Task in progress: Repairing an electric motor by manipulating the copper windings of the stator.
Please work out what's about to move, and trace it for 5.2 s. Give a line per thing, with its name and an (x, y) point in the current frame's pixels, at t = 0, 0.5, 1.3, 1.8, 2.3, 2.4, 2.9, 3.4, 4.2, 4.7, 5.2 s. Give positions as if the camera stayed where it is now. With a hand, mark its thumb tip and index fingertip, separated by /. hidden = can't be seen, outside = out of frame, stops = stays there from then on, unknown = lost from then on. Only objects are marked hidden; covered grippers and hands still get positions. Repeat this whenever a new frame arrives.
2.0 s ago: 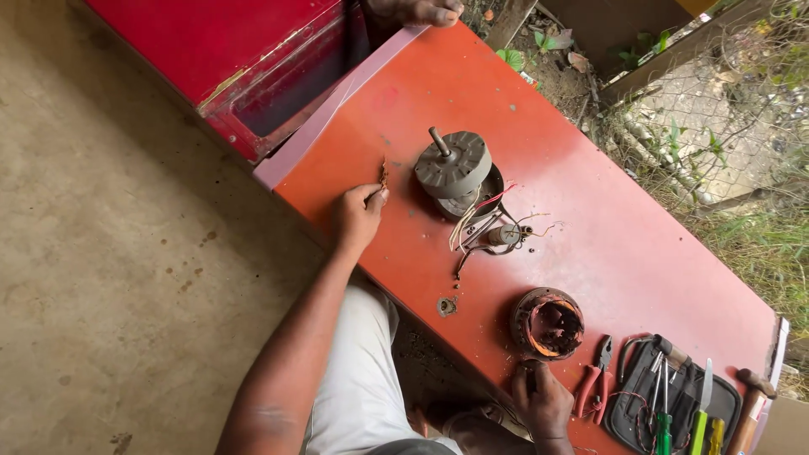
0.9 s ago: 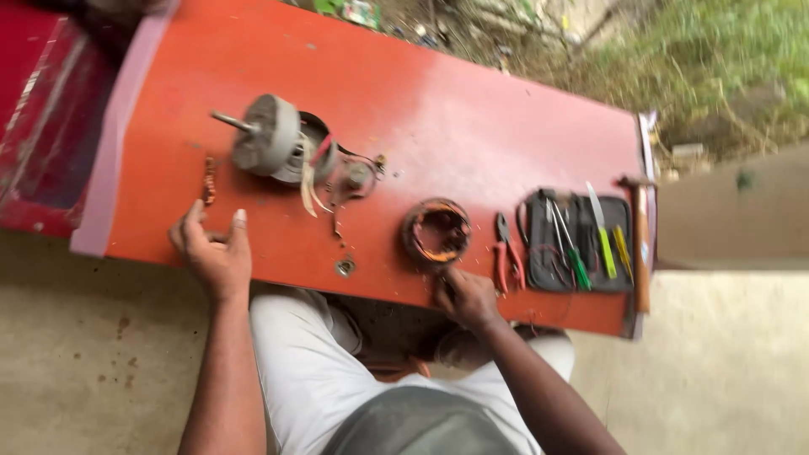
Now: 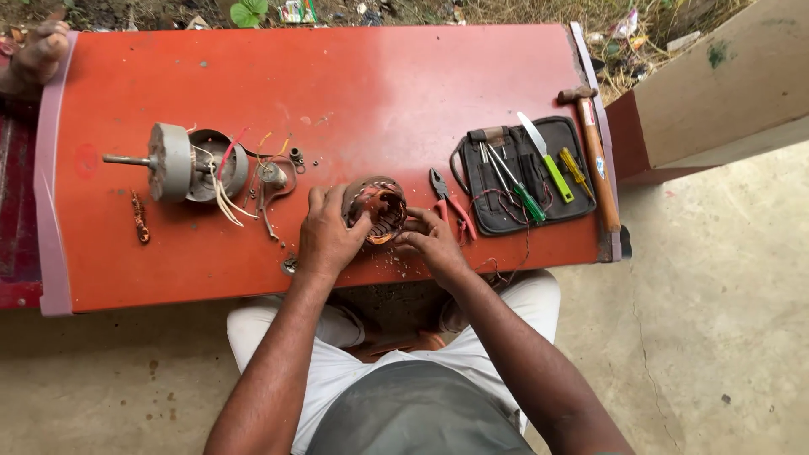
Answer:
ring-shaped motor stator with copper windings: (375, 211) (391, 214) (399, 209) (406, 204) (397, 207) (396, 207) (393, 205) (399, 203) (370, 207) stops
copper winding strands: hidden hidden hidden hidden hidden hidden hidden hidden (433, 251) (424, 253) (409, 280)
left hand: (366, 213)/(349, 188) (383, 197)/(380, 184) (400, 187)/(388, 180) (402, 187)/(394, 180) (407, 199)/(382, 180) (401, 197)/(375, 178) (401, 188)/(382, 176) (410, 190)/(389, 172) (358, 182)/(343, 182) (375, 240)/(375, 233) (400, 262)/(404, 259)
right hand: (404, 232)/(402, 210) (408, 233)/(399, 222) (408, 224)/(404, 233) (404, 223)/(407, 237) (407, 226)/(407, 228) (406, 224)/(407, 228) (397, 220)/(403, 229) (408, 224)/(412, 242) (443, 251)/(446, 263) (443, 246)/(444, 258) (422, 277)/(421, 289)

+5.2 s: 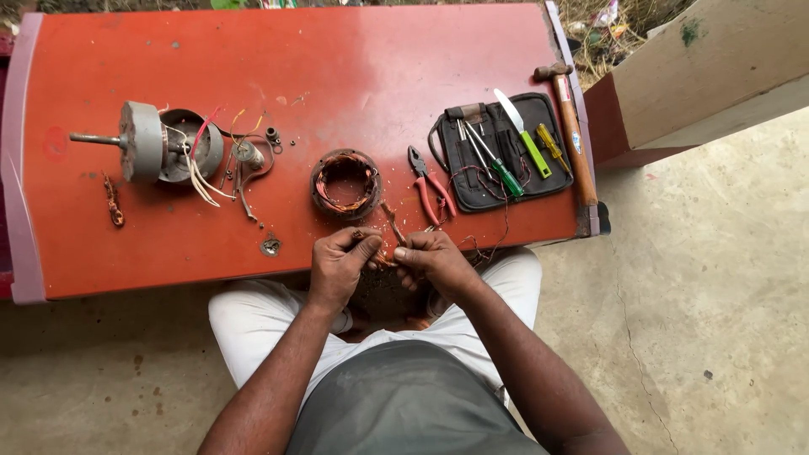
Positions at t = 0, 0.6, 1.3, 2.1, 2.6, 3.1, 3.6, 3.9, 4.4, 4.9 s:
copper winding strands: (386, 254) (372, 255) (368, 255) (373, 260) (376, 252) (377, 247) (378, 254) (378, 244) (383, 263) (381, 268)
left hand: (376, 236)/(380, 233) (369, 252)/(369, 220) (359, 244)/(365, 233) (365, 255)/(367, 248) (359, 242)/(363, 236) (362, 240)/(366, 237) (365, 247)/(366, 241) (356, 238)/(363, 237) (381, 262)/(374, 255) (382, 275)/(376, 264)
right hand: (399, 251)/(399, 263) (385, 272)/(383, 273) (383, 257)/(374, 245) (392, 263)/(380, 280) (390, 269)/(387, 239) (383, 274)/(391, 227) (388, 260)/(386, 252) (387, 266)/(396, 225) (399, 269)/(394, 241) (384, 276)/(390, 248)

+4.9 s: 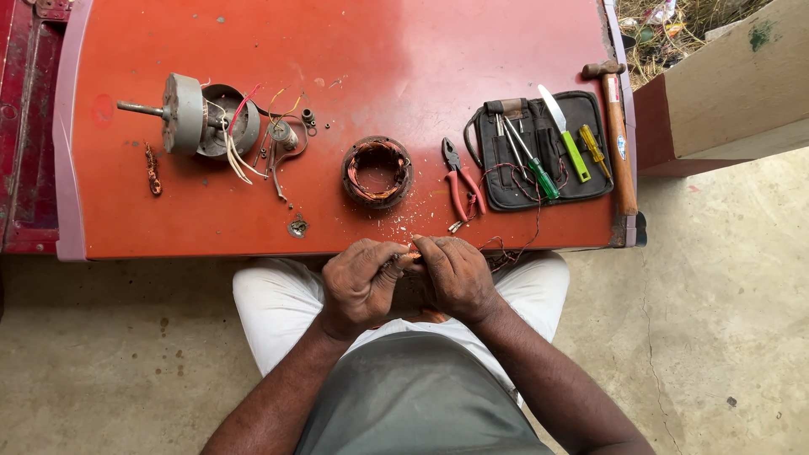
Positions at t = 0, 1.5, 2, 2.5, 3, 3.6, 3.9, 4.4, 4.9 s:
copper winding strands: (408, 255) (403, 256) (399, 264) (403, 269) (399, 259) (418, 271) (409, 248) (406, 263) (413, 275)
left hand: (410, 262)/(404, 250) (323, 226)/(393, 234) (400, 275)/(403, 265) (373, 295)/(379, 267) (388, 262)/(381, 261) (397, 281)/(392, 272) (401, 276)/(387, 221) (405, 271)/(409, 254) (415, 278)/(415, 265)
right hand: (410, 263)/(418, 236) (427, 262)/(414, 252) (424, 278)/(416, 257) (407, 280)/(408, 272) (416, 277)/(406, 251) (437, 261)/(425, 278) (437, 243)/(419, 261) (429, 254)/(409, 275) (422, 261)/(406, 283)

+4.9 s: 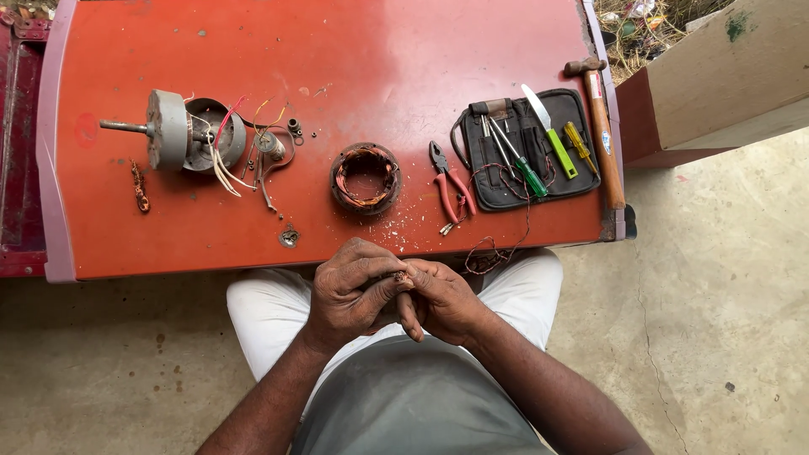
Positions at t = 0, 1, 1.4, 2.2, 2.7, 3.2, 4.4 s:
ring-shaped motor stator with copper windings: (365, 178) (365, 178) (365, 178) (370, 186) (377, 185) (378, 181) (371, 194)
copper winding strands: (402, 278) (131, 185) hidden hidden hidden hidden hidden
left hand: (404, 282)/(403, 268) (134, 188)/(133, 180) (154, 202)/(109, 185) (373, 192)/(346, 166) (382, 163)/(366, 157) (384, 162)/(368, 156) (355, 171)/(355, 168)
right hand: (411, 264)/(396, 287) (420, 258)/(417, 266) (419, 243)/(417, 251) (393, 209)/(390, 198) (400, 197)/(398, 198) (396, 192)/(402, 199) (392, 198)/(401, 204)

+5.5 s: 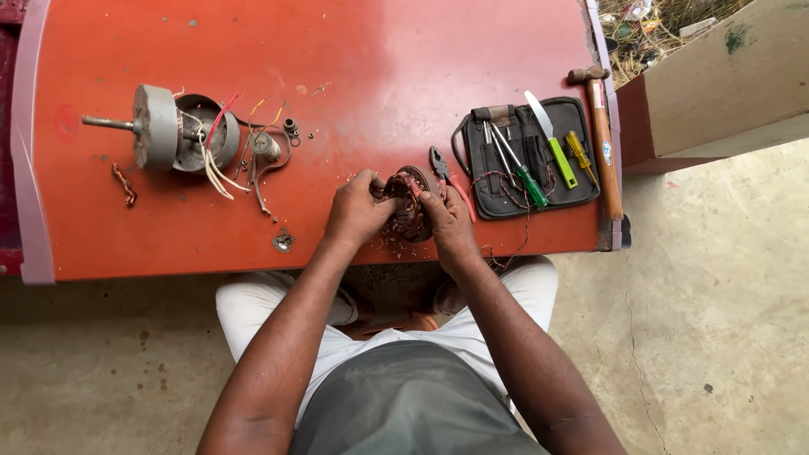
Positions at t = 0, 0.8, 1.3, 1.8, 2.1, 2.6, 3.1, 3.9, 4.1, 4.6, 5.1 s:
ring-shaped motor stator with copper windings: (411, 202) (411, 204) (414, 204) (421, 213) (420, 232) (411, 251) (413, 257) (409, 260) (409, 262) (399, 268) (392, 214)
left hand: (400, 197)/(384, 187) (386, 217)/(386, 198) (389, 219)/(388, 210) (389, 228)/(388, 218) (388, 261)/(384, 245) (388, 280)/(377, 267) (374, 276)/(370, 268) (359, 278)/(365, 274) (365, 283)/(365, 275) (368, 281)/(357, 290) (356, 225)/(352, 206)
right hand: (426, 192)/(420, 185) (425, 193)/(420, 188) (433, 194)/(427, 189) (456, 204)/(437, 192) (471, 225)/(443, 229) (463, 240)/(432, 245) (465, 252)/(435, 256) (458, 254)/(418, 244) (456, 254)/(419, 239) (447, 265)/(409, 237) (393, 238)/(393, 215)

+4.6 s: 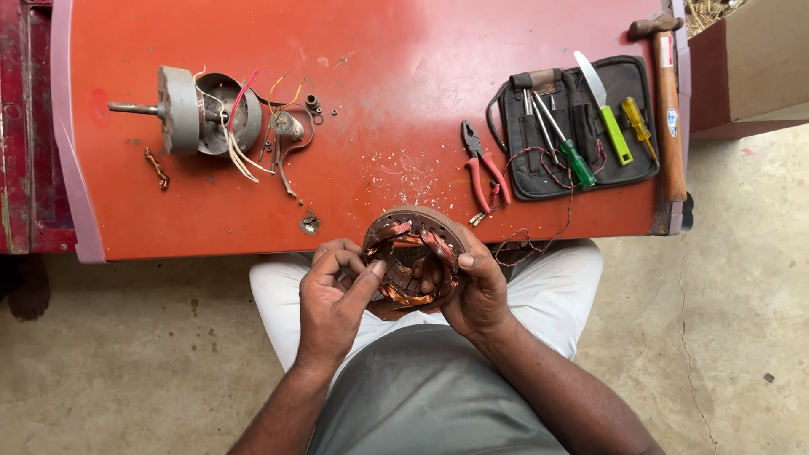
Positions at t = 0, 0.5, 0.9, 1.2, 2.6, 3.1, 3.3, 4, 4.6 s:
ring-shaped motor stator with copper windings: (412, 257) (407, 195) (380, 174) (381, 172) (382, 177) (388, 171) (383, 172) (391, 167) (397, 167)
left hand: (379, 270)/(368, 279) (367, 210)/(364, 187) (385, 162)/(361, 141) (394, 156)/(367, 138) (390, 155)/(365, 133) (396, 157)/(370, 132) (393, 161)/(366, 135) (403, 171)/(382, 139) (401, 171)/(389, 141)
right hand: (464, 256)/(424, 223) (408, 222)/(409, 197) (397, 213)/(391, 183) (401, 179)/(412, 181) (405, 180)/(409, 186) (408, 172)/(414, 182) (399, 177)/(411, 183) (400, 177)/(409, 181) (408, 179)/(416, 178)

